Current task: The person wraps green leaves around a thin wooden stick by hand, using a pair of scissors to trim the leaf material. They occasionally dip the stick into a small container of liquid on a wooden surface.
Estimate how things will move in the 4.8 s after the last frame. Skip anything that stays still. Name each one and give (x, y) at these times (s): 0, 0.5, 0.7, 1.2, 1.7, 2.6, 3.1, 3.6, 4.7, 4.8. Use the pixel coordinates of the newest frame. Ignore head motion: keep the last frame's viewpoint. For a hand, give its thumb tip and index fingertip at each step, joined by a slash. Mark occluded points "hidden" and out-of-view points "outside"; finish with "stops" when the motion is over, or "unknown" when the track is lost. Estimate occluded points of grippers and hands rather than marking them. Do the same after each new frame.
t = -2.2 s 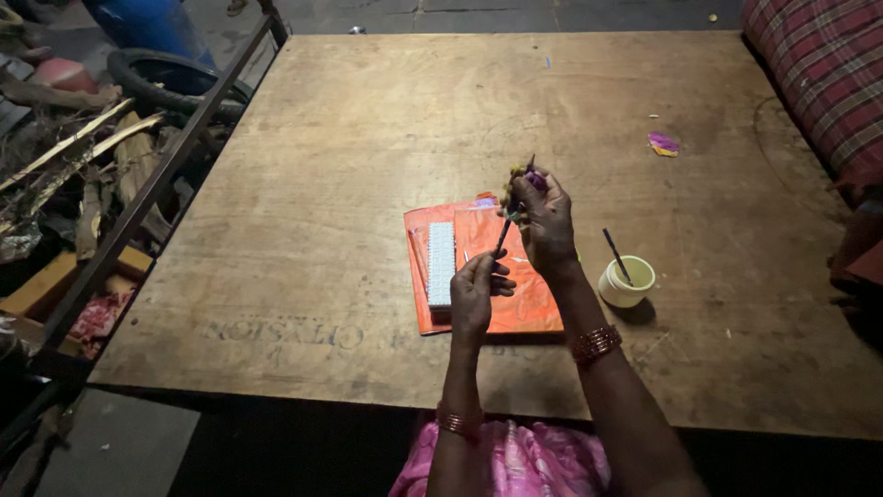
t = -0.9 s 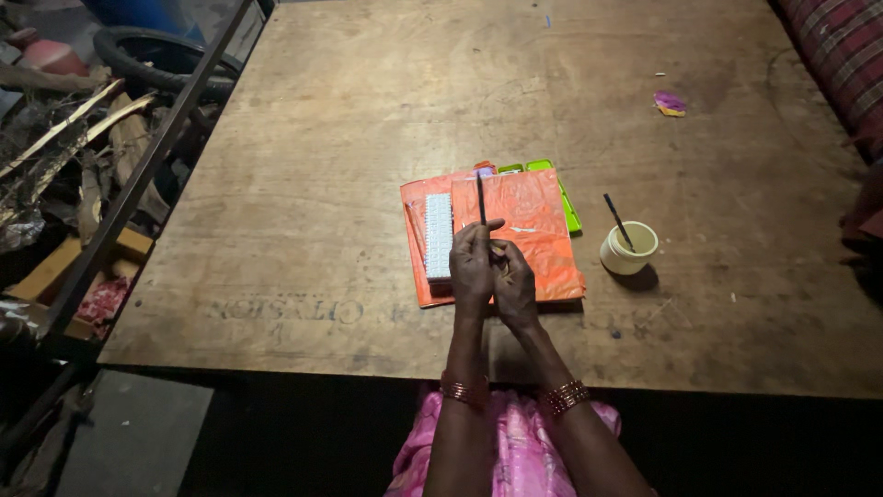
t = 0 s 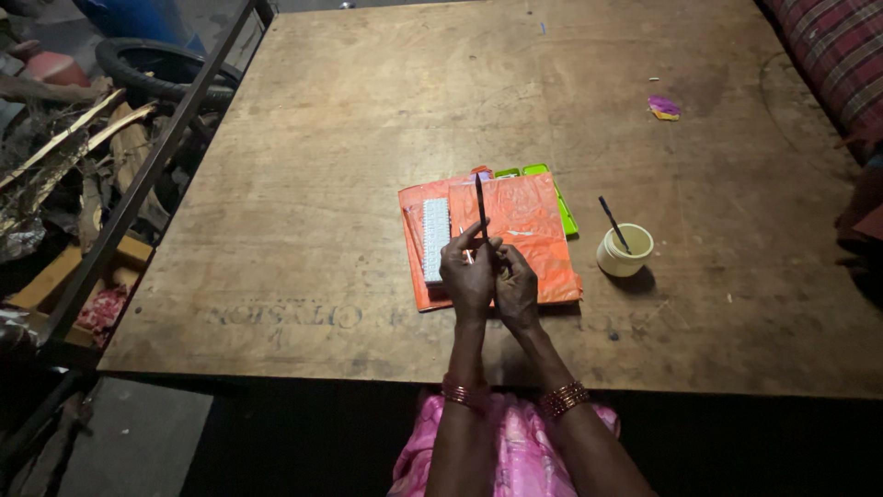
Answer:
black pencil: (484, 225) (479, 214) (465, 220) (459, 209) (470, 215) (477, 215) (506, 220) (493, 211) (512, 214) (514, 214)
crumpled yellow-green and purple rag: (504, 266) (504, 262) (504, 264) (511, 265) (513, 267) (522, 264) (524, 209) (511, 203) (515, 175) (515, 176)
left hand: (494, 239)/(481, 220) (497, 236)/(491, 226) (483, 232)/(482, 222) (470, 234)/(479, 221) (477, 238)/(490, 229) (480, 239)/(493, 229) (501, 246)/(511, 246) (494, 240)/(507, 235) (511, 243)/(527, 240) (511, 243)/(527, 240)
right hand: (489, 262)/(487, 251) (492, 264)/(492, 252) (490, 264)/(488, 254) (503, 261)/(503, 251) (509, 260)/(506, 244) (520, 254)/(516, 241) (529, 225)/(530, 185) (509, 222)/(504, 184) (522, 168)/(511, 163) (524, 166)/(511, 165)

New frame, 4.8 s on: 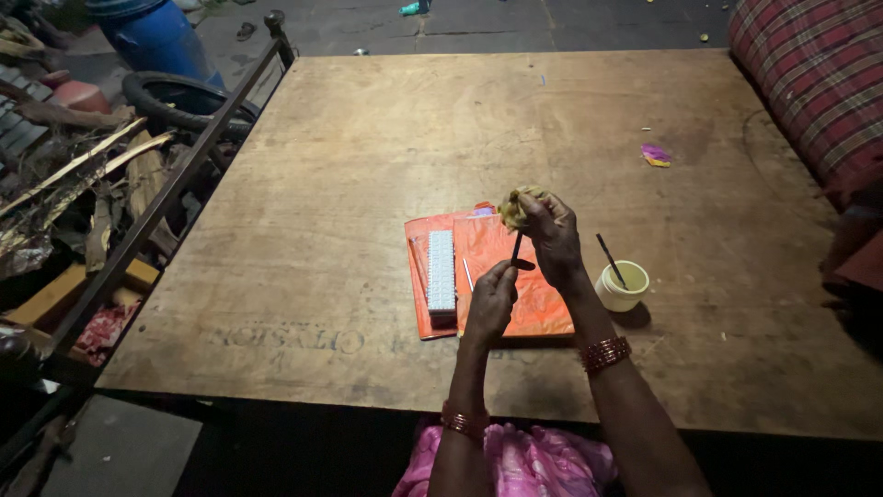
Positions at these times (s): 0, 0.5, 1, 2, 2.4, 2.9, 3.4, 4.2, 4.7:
black pencil: (517, 243) (509, 236) (522, 223) (482, 254) (480, 253) (484, 244) (516, 258) (515, 257) (502, 252)
crumpled yellow-green and purple rag: (520, 207) (505, 241) (523, 194) (500, 284) (497, 290) (506, 296) (527, 244) (518, 236) (508, 244)
left hand: (514, 271)/(529, 269) (506, 265)/(512, 279) (502, 270)/(517, 284) (492, 258)/(485, 253) (486, 264)/(488, 254) (491, 268)/(488, 249) (514, 277)/(513, 266) (510, 274)/(524, 278) (506, 270)/(510, 264)
right hand: (529, 198)/(516, 197) (513, 232)/(505, 242) (538, 181)/(521, 181) (480, 288)/(482, 275) (480, 298)/(482, 284) (503, 291)/(500, 289) (549, 235)/(520, 232) (526, 228)/(518, 234) (508, 239)/(502, 242)

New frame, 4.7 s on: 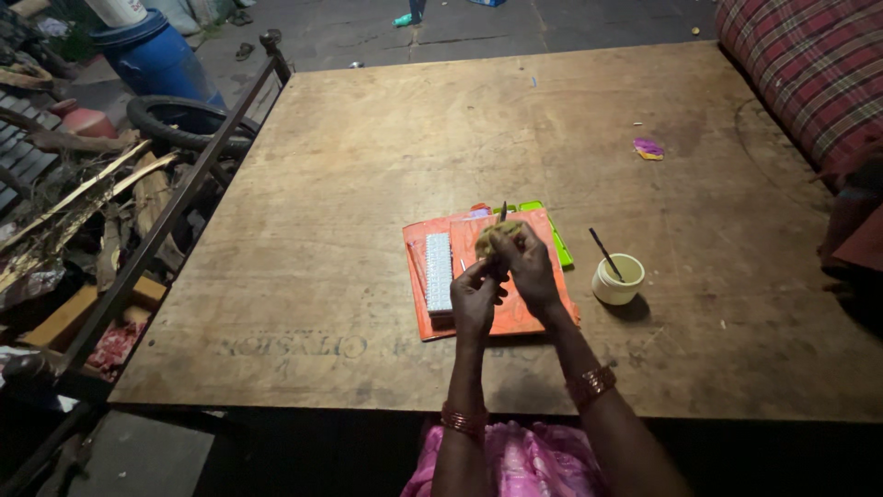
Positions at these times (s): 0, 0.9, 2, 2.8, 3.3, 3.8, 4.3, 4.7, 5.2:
black pencil: (494, 248) (510, 226) (510, 227) (509, 228) (507, 229) (505, 231) stops
crumpled yellow-green and purple rag: (498, 240) (513, 212) (509, 222) (509, 221) (505, 223) (504, 226) stops
right hand: (498, 236)/(493, 239) (513, 208)/(512, 207) (506, 218)/(505, 217) (505, 217)/(503, 218) (503, 218)/(503, 220) (499, 224)/(501, 224) (500, 227)/(501, 229) (498, 229)/(497, 229) (491, 229)/(493, 225)

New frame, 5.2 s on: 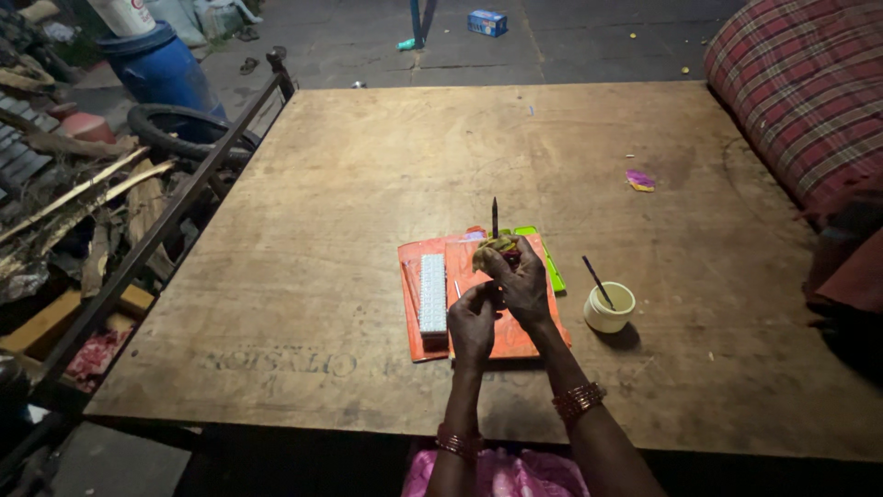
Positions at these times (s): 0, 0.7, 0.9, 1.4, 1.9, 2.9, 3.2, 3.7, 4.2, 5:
black pencil: (495, 250) (494, 251) (495, 253) (497, 253) (504, 259) (453, 261) (449, 264) (454, 262) (452, 262) (467, 241)
crumpled yellow-green and purple rag: (495, 251) (495, 256) (497, 267) (503, 279) (507, 282) (475, 290) (482, 294) (486, 295) (485, 293) (477, 282)
left hand: (490, 293)/(495, 282) (496, 294)/(492, 287) (491, 293)/(493, 288) (491, 295)/(494, 294) (494, 301)/(502, 300) (464, 287)/(469, 277) (463, 291)/(467, 282) (466, 290)/(470, 279) (464, 289)/(470, 278) (466, 287)/(457, 274)
right hand: (488, 252)/(490, 248) (486, 259)/(489, 256) (489, 266)/(490, 262) (500, 278)/(505, 258) (504, 284)/(506, 266) (500, 303)/(496, 264) (580, 378)/(568, 328) (617, 385)/(610, 345) (582, 333)/(581, 310) (477, 282)/(471, 268)

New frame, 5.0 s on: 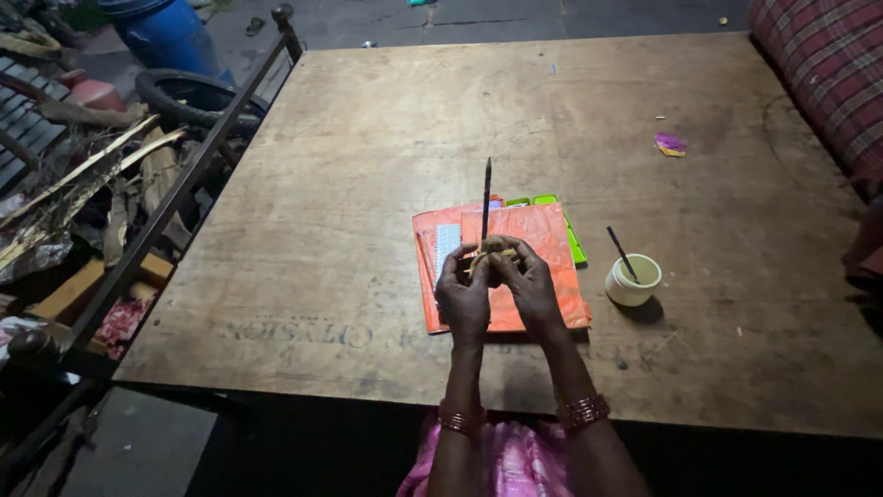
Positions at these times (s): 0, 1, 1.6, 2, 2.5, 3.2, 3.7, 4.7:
black pencil: (486, 215) (516, 215) (524, 227) (515, 227) (507, 234) (506, 217) stops
crumpled yellow-green and purple rag: (495, 258) (535, 240) (521, 222) (524, 202) (513, 199) (504, 220) (493, 224) (505, 220)
left hand: (484, 263)/(475, 250) (502, 264)/(506, 254) (509, 266)/(513, 260) (501, 263)/(511, 259) (494, 264)/(512, 275) (493, 266)/(506, 257) stops
right hand: (496, 258)/(490, 244) (553, 226)/(554, 210) (521, 225)/(518, 210) (524, 200)/(520, 187) (528, 201)/(516, 178) (510, 224)/(523, 193) (508, 216)/(500, 215) (500, 217)/(490, 209)

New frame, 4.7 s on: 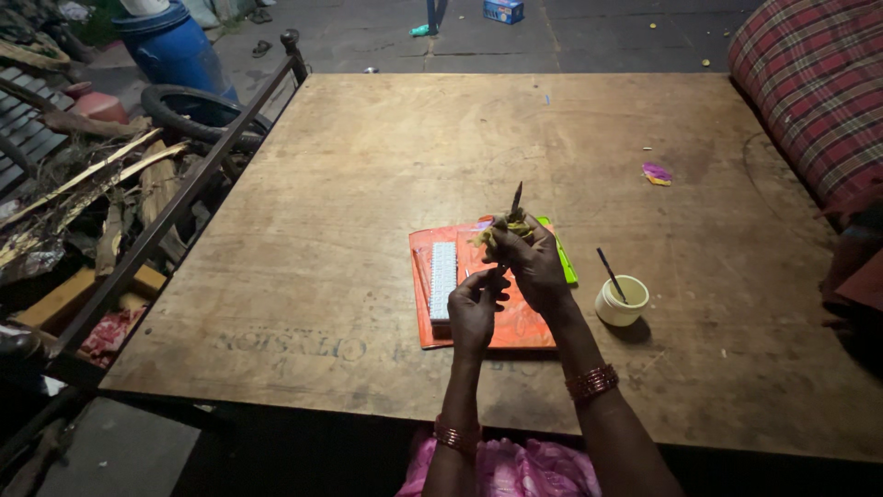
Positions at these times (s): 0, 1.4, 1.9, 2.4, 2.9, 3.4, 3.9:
black pencil: (509, 235) (521, 248) (521, 242) (525, 247) (518, 236) (519, 242) (505, 228)
crumpled yellow-green and purple rag: (504, 235) (535, 216) (533, 210) (540, 218) (514, 249) (538, 204) (502, 244)
right hand: (500, 231)/(489, 224) (525, 202)/(527, 211) (529, 189)/(524, 190) (546, 178)/(539, 208) (516, 221)/(508, 251) (537, 174)/(532, 195) (495, 221)/(491, 239)

